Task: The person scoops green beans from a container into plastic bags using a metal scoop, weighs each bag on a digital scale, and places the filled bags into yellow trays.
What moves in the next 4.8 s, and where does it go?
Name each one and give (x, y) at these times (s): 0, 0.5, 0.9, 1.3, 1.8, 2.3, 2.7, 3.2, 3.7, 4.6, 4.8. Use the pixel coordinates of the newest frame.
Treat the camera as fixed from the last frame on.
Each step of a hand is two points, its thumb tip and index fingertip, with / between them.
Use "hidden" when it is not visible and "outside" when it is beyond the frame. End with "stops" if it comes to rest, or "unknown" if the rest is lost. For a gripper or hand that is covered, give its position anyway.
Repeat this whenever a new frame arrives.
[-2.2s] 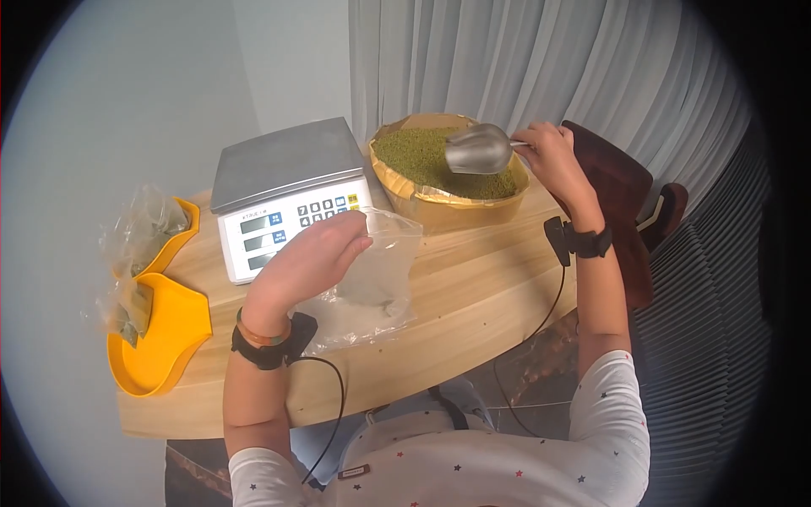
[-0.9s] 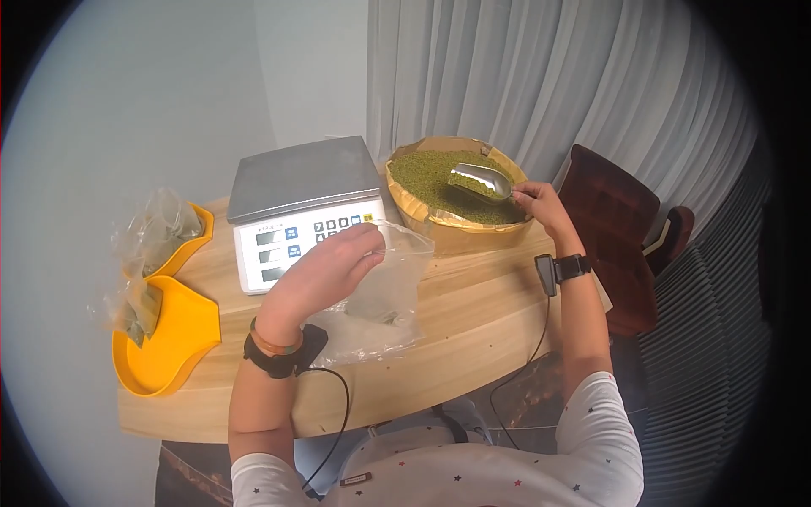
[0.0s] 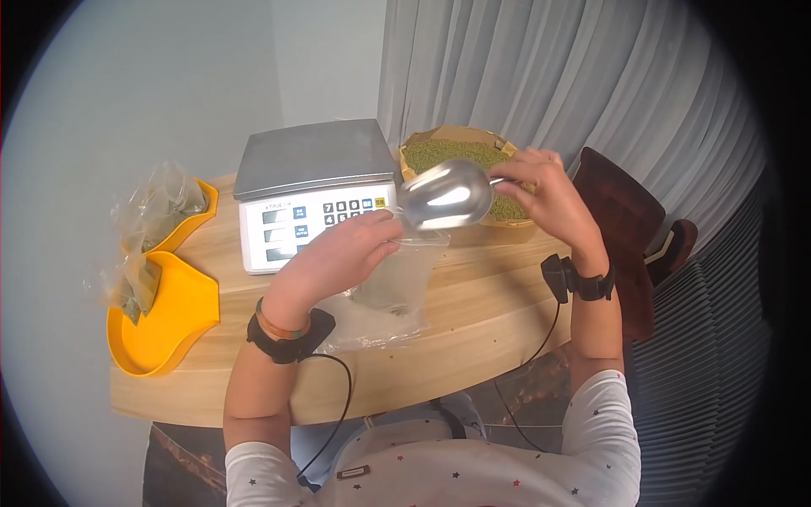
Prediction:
metal scoop: (450, 195) (498, 174) (468, 193) (482, 174) (473, 173) (439, 209) (490, 155) (465, 192) (473, 173) (436, 211) (437, 210)
right hand: (499, 187)/(494, 176) (532, 181)/(522, 172) (500, 199)/(492, 193) (509, 194)/(506, 187) (517, 186)/(511, 176) (498, 202)/(485, 190) (528, 170)/(523, 158) (497, 199)/(486, 190) (502, 194)/(496, 185) (491, 202)/(479, 191) (496, 200)/(482, 189)

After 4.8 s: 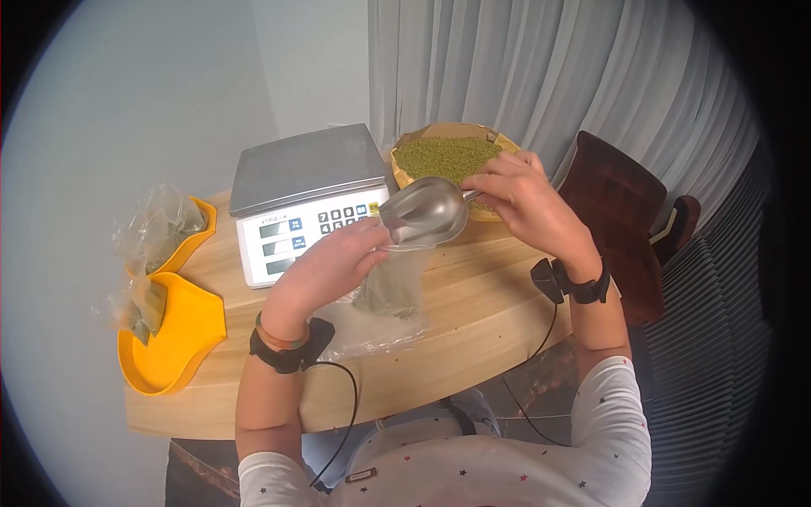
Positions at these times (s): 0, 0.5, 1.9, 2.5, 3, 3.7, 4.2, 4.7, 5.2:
metal scoop: (427, 212) (488, 172) (451, 194) (447, 186) (514, 177) (518, 201) (524, 199) stops
clear plastic bag: (389, 279) (390, 273) (393, 271) (398, 273) (407, 238) (308, 142) (318, 139) stops
clear plastic bag: hidden hidden hidden hidden (375, 313) (375, 313) (375, 313) (371, 308) (397, 292)
left hand: (385, 255)/(379, 247) (385, 256)/(376, 251) (387, 257)/(378, 251) (392, 258)/(384, 252) (374, 210)/(369, 204) (290, 108)/(285, 106) (292, 163)/(291, 149) (332, 335)/(309, 333) (333, 306)/(323, 302)
right hand: (486, 197)/(471, 187) (522, 171)/(513, 163) (503, 188)/(492, 178) (509, 182)/(492, 171) (549, 180)/(540, 173) (530, 206)/(523, 197) (432, 223)/(415, 207) (433, 237)/(416, 219) (418, 252)/(395, 229)

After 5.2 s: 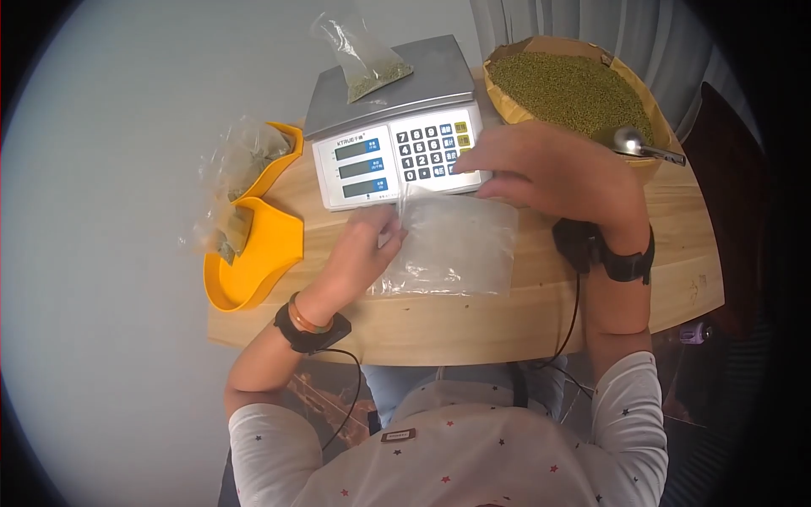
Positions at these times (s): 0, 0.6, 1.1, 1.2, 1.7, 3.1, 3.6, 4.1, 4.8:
metal scoop: (632, 143) (632, 143) (632, 143) (632, 143) (632, 143) (632, 143) (632, 143) (632, 143) (636, 127)
clear plastic bag: (366, 62) (366, 62) (367, 59) (364, 60) (317, 91) (241, 227) stops
clear plastic bag: (454, 241) (535, 206) (549, 189) (544, 192) (545, 191) (515, 199) (536, 163) (485, 162) (463, 191)
left hand: (403, 238)/(392, 233) (424, 100)/(401, 68) (374, 56)/(353, 71) (372, 55)/(357, 70) (313, 79)/(323, 89) (243, 183)/(232, 165) (462, 144)/(462, 125) (422, 142)/(419, 134) (420, 156)/(420, 149)
right hand: (491, 191)/(465, 159) (548, 144)/(543, 129) (569, 145)/(566, 131) (565, 149)/(563, 135) (567, 143)/(569, 127) (525, 159)/(525, 149) (536, 138)/(513, 117) (603, 100)/(588, 61) (660, 141)/(659, 134)

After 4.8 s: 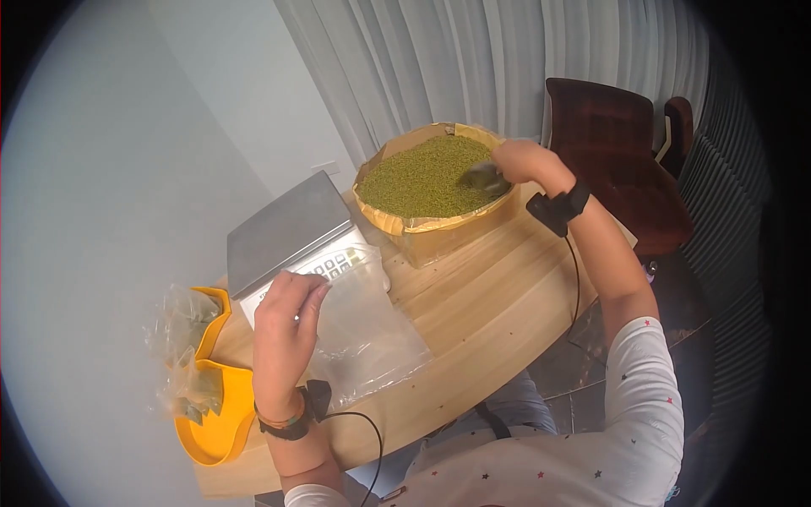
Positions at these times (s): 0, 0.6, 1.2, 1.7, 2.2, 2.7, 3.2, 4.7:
metal scoop: (483, 177) (451, 180) (446, 159) (407, 189) (355, 266) (406, 165) (411, 199) (345, 259)
clear plastic bag: (348, 304) (339, 316) (352, 323) (356, 323) (351, 338) (349, 322) (346, 322) (345, 329)
left hand: (323, 290)/(320, 285) (319, 301)/(317, 296) (339, 302)/(335, 300) (345, 305)/(343, 302) (346, 303)/(345, 295) (338, 298)/(334, 294) stops
right hand: (506, 174)/(504, 170) (467, 179)/(474, 174) (480, 169)/(488, 178) (456, 184)/(453, 187) (410, 225)/(400, 215) (456, 151)/(447, 146) (446, 191)/(436, 186) (403, 215)/(384, 211)

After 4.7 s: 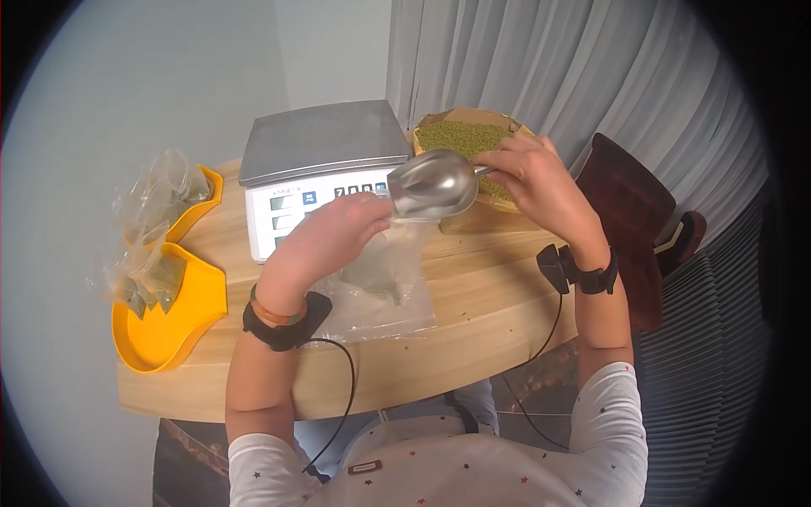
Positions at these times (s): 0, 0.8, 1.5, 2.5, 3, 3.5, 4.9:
metal scoop: (436, 185) (467, 167) (488, 148) (473, 147) (473, 169) (486, 154) (505, 142)
right hand: (497, 175)/(481, 161) (499, 180)/(489, 169) (523, 169)/(519, 163) (520, 159)/(509, 142) (507, 183)/(495, 170) (515, 178)/(508, 171) (542, 152)/(534, 141)

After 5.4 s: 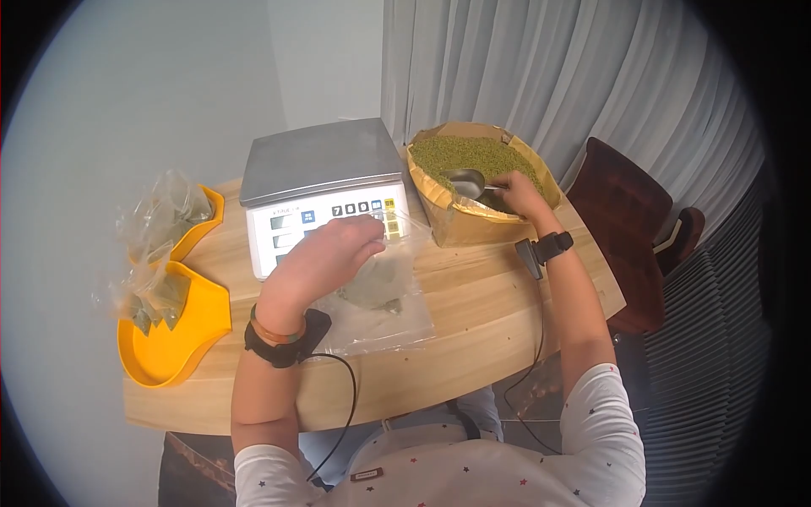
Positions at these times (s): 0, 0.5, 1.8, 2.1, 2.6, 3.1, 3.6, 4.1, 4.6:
metal scoop: (468, 184) (481, 171) (434, 190) (489, 147) (465, 183) (467, 176) (467, 163) (409, 218) (507, 160)
left hand: (381, 247)/(375, 239) (382, 250)/(377, 240) (381, 251)/(378, 241) (382, 251)/(377, 242) (382, 251)/(375, 242) (381, 253)/(377, 243) (383, 251)/(377, 242) (382, 253)/(377, 244) (382, 230)/(374, 225)
right hand: (496, 193)/(489, 184) (509, 188)/(506, 183) (488, 186)/(479, 171) (529, 162)/(519, 148) (504, 192)/(487, 180) (503, 193)/(491, 184) (509, 179)/(503, 171) (460, 203)/(447, 190) (550, 165)/(535, 152)

